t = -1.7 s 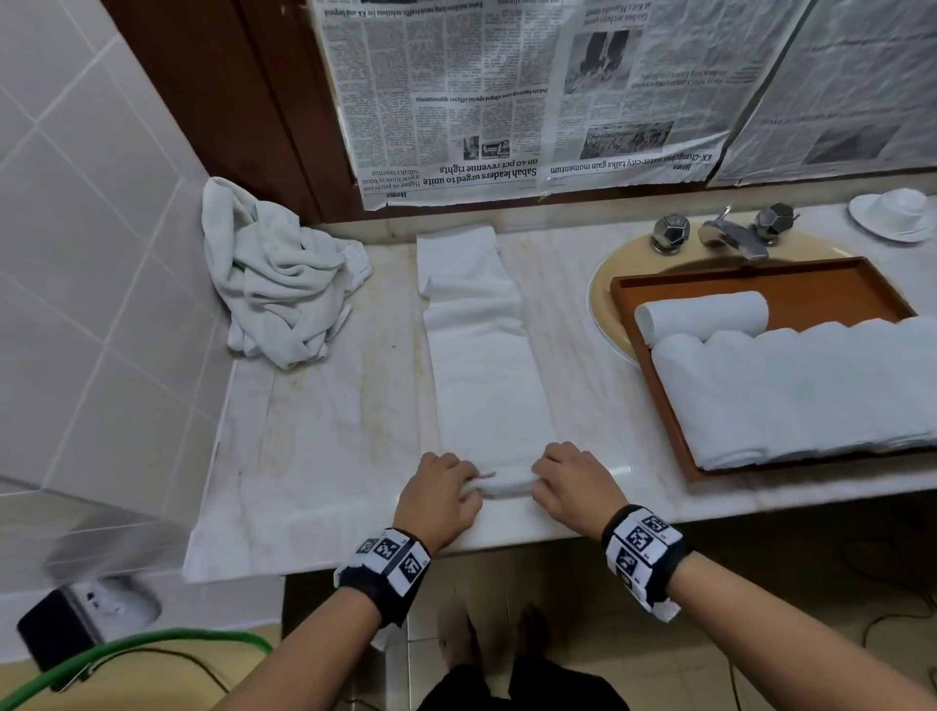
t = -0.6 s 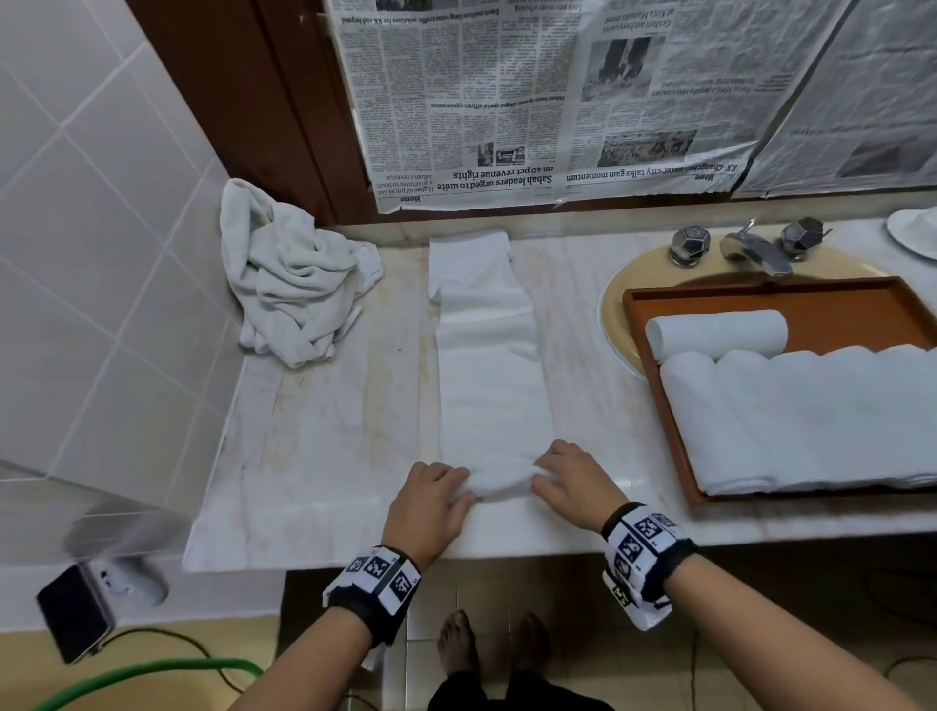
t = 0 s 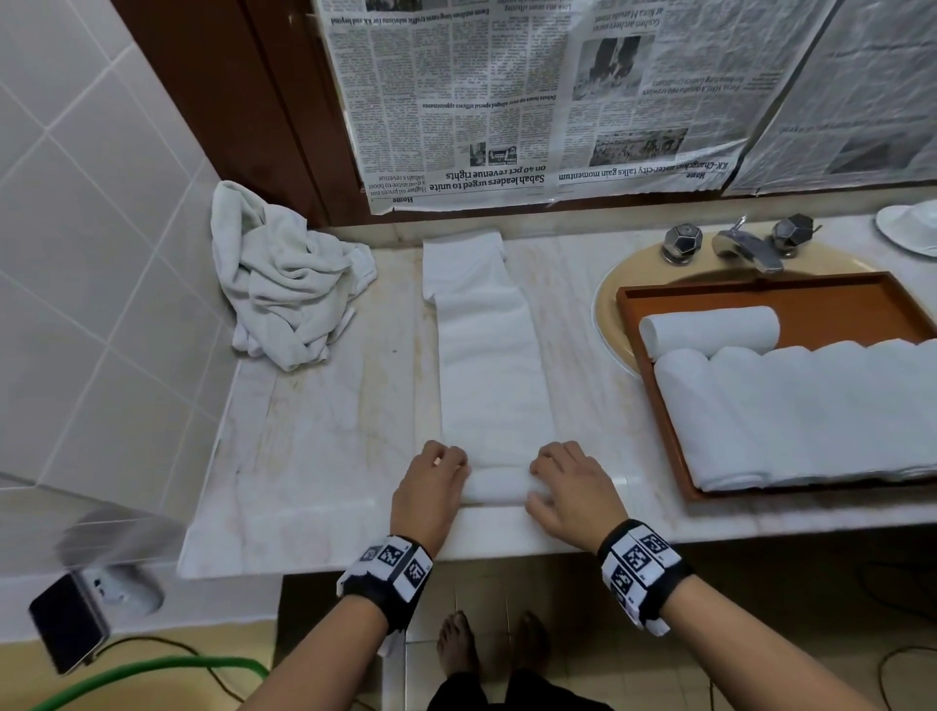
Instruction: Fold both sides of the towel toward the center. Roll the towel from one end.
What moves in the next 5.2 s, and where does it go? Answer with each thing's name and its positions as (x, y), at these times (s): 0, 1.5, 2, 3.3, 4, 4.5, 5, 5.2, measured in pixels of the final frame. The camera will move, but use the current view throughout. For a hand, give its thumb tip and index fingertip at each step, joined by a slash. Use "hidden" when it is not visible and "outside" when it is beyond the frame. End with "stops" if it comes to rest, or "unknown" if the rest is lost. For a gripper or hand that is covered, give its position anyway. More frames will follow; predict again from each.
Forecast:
white hand towel: (489, 374) (488, 371) (486, 369) (492, 383) stops
left hand: (466, 466)/(460, 465) (493, 494)/(478, 470) (476, 448)/(468, 447) (491, 468)/(479, 452) (486, 441)/(465, 444) (506, 488)/(465, 463) (502, 481)/(466, 450) (507, 479)/(475, 439)
right hand: (536, 500)/(539, 488) (521, 472)/(523, 470) (521, 493)/(521, 462) (516, 466)/(520, 453) (516, 452)/(518, 445) (512, 452)/(528, 464) (518, 476)/(524, 451) (512, 448)/(518, 453)

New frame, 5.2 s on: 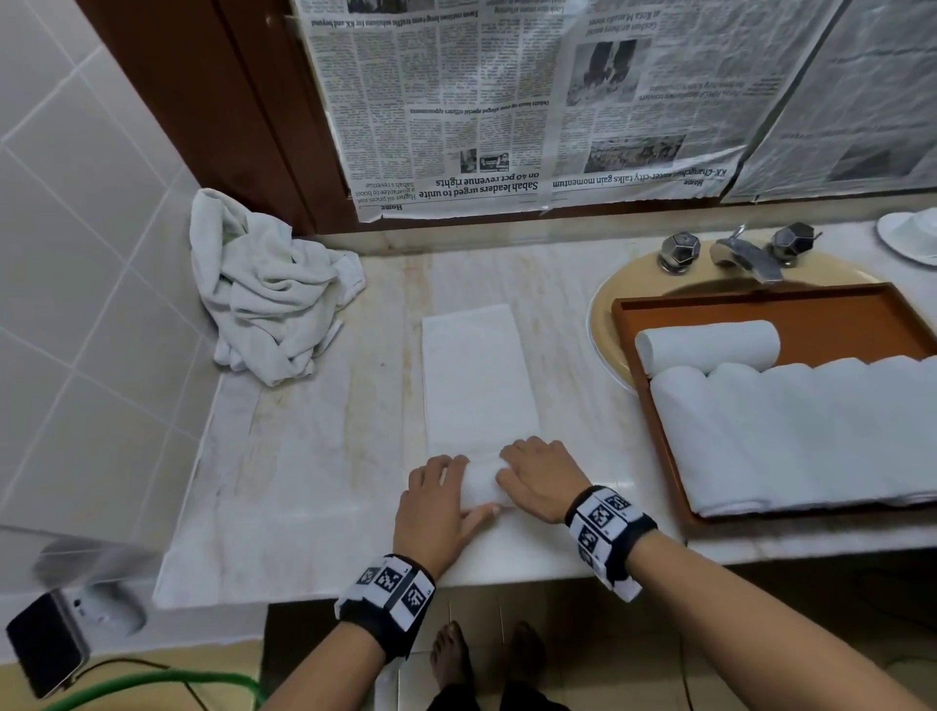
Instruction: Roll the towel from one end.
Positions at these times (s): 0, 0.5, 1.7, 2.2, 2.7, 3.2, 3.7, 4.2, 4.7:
white hand towel: (480, 408) (477, 404) (484, 438) (491, 455) (494, 455) (491, 450) (493, 467) stops
left hand: (498, 504)/(465, 460) (489, 481)/(465, 451) (475, 482)/(467, 477) (478, 509)/(471, 476) (487, 502)/(474, 463) (489, 486)/(470, 453) (496, 480)/(474, 486) (491, 469)/(480, 446) (492, 486)/(481, 444)
right hand: (502, 472)/(509, 475) (505, 496)/(509, 463) (493, 515)/(509, 479) (493, 494)/(503, 481) (496, 509)/(508, 484) (499, 498)/(506, 457) (504, 514)/(519, 454) (506, 502)/(524, 445) (500, 480)/(511, 458)

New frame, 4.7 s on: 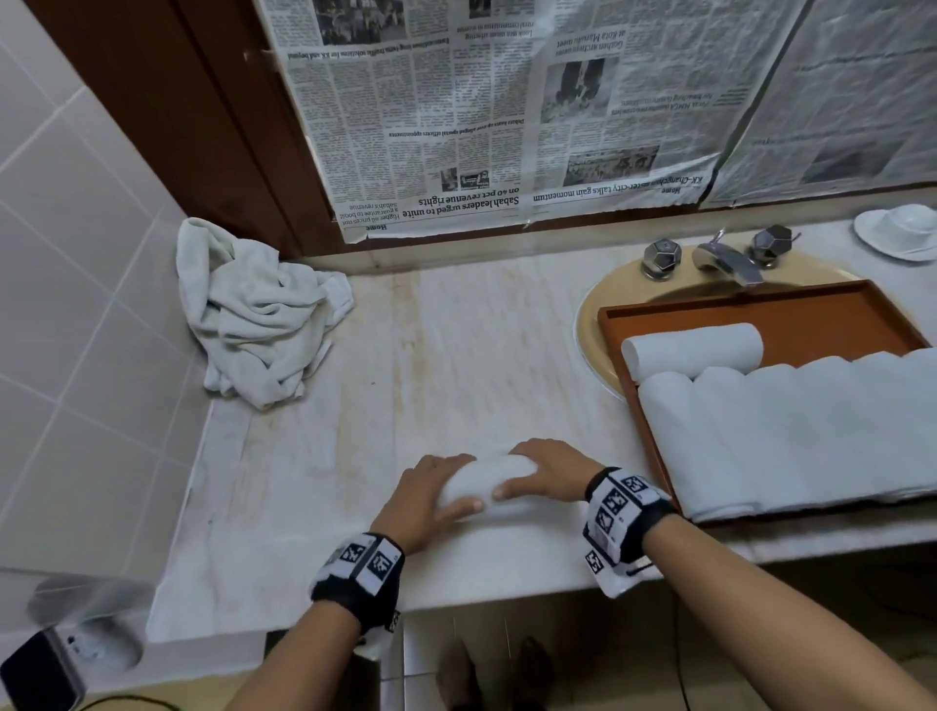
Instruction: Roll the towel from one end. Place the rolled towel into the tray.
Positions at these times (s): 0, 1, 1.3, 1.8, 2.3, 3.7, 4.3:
white hand towel: (486, 479) (493, 518) (512, 504) (604, 391) (666, 307) (657, 321) (662, 315)
left hand: (484, 501)/(472, 459) (496, 504)/(468, 507) (500, 476)/(487, 491) (599, 359)/(593, 351) (677, 274)/(650, 281) (645, 297)/(621, 300) (643, 308)/(608, 303)
right hand: (492, 495)/(503, 472) (518, 547)/(532, 508) (536, 538)/(547, 490) (657, 404)/(642, 352) (722, 294)/(705, 271) (725, 297)/(722, 297) (714, 312)/(734, 274)

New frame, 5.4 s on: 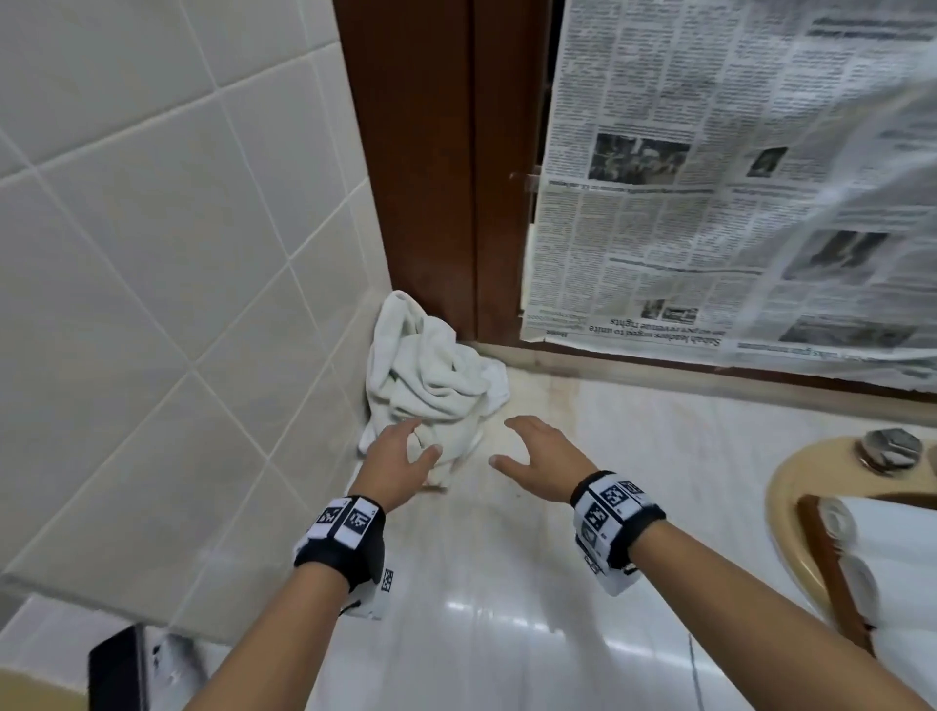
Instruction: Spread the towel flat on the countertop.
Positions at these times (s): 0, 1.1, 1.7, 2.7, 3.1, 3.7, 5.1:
larger off-white towel: (422, 387) (505, 456) (682, 689) (569, 621) (550, 624) (613, 696) (613, 659)
small white towel: (490, 383) (490, 383) (490, 383) (490, 383) (490, 383) (504, 475) (459, 430)
left hand: (438, 447)/(418, 420) (500, 423)/(503, 414) (611, 542)/(601, 493) (496, 522)/(497, 513) (493, 520)/(493, 509) (563, 562)/(565, 556) (574, 560)/(574, 535)
right hand: (493, 456)/(508, 422) (598, 438)/(608, 439) (778, 539)/(788, 564) (581, 536)/(576, 506) (563, 520)/(570, 526) (582, 585)/(584, 528) (649, 576)/(663, 549)

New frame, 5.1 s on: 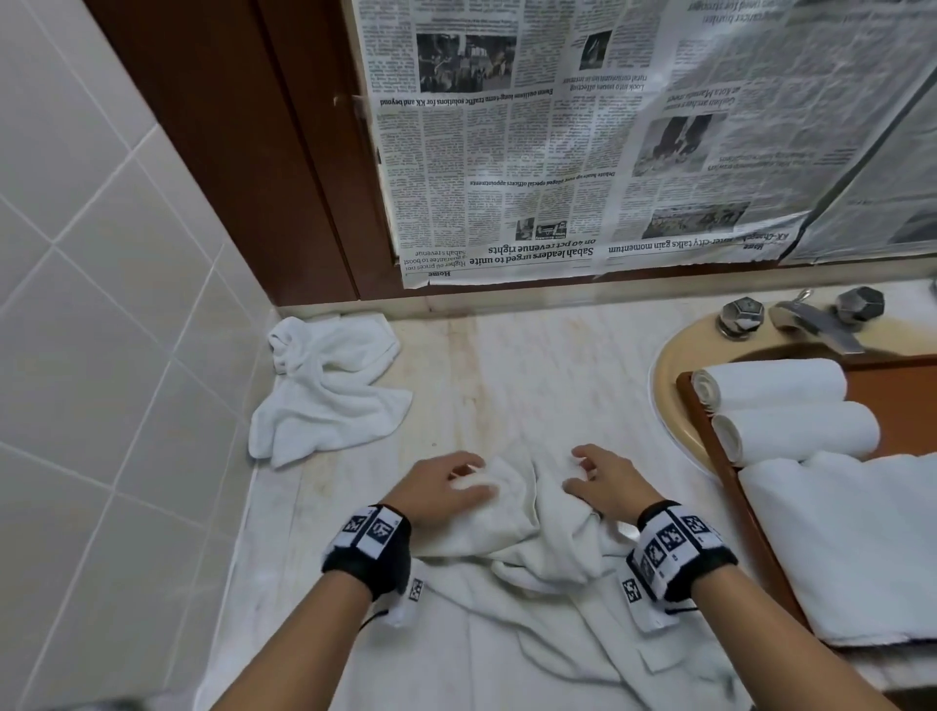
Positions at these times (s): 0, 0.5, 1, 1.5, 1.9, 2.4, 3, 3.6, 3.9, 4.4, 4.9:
larger off-white towel: (545, 564) (608, 631) outside outside outside outside outside outside (555, 669) (534, 520) (518, 474)
left hand: (490, 491)/(488, 467) (522, 601)/(544, 570) (517, 622)/(498, 619) (358, 562)/(353, 557) (189, 562)/(201, 560) (175, 521)/(186, 526) (163, 446)/(174, 460) (122, 416)/(142, 419) (132, 360)/(164, 350) (319, 336)/(330, 348) (356, 347)/(364, 354)
right hand: (563, 483)/(572, 456) (619, 540)/(597, 514) (620, 617)/(643, 622) (786, 581)/(786, 579) outside outside outside outside outside (700, 308)/(702, 309) (623, 331)/(629, 326)

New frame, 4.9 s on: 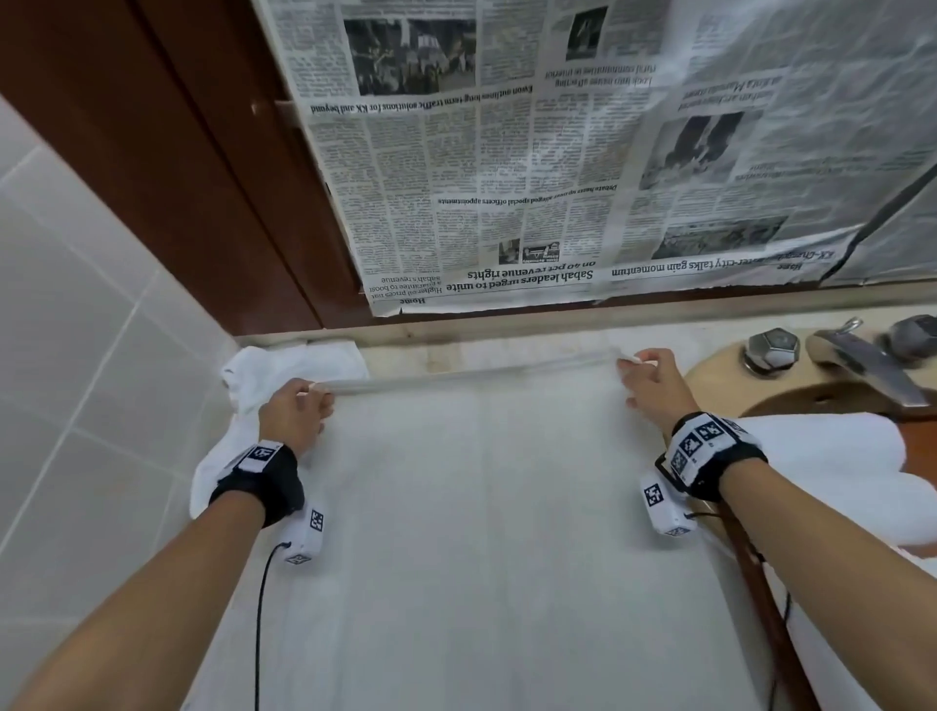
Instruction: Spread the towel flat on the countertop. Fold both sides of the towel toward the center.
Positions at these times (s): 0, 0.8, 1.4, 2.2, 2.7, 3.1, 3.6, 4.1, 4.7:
larger off-white towel: (498, 542) (495, 553) (493, 565) (499, 598) (507, 605) (503, 613) (496, 599) (487, 575) (477, 514)
left hand: (316, 387)/(325, 395) (434, 444)/(435, 411) (457, 535)/(447, 485) (425, 630)/(409, 570) outside/(455, 647) outside/(406, 664) (362, 691)/(336, 634) (582, 472)/(567, 449) (639, 397)/(624, 401)
right hand: (627, 368)/(635, 363) (497, 448)/(497, 410) (502, 547)/(503, 495) (563, 594)/(568, 537) outside/(530, 635) outside/(568, 650) (670, 696)/(684, 622) (696, 642)/(713, 597) (695, 584)/(699, 551)

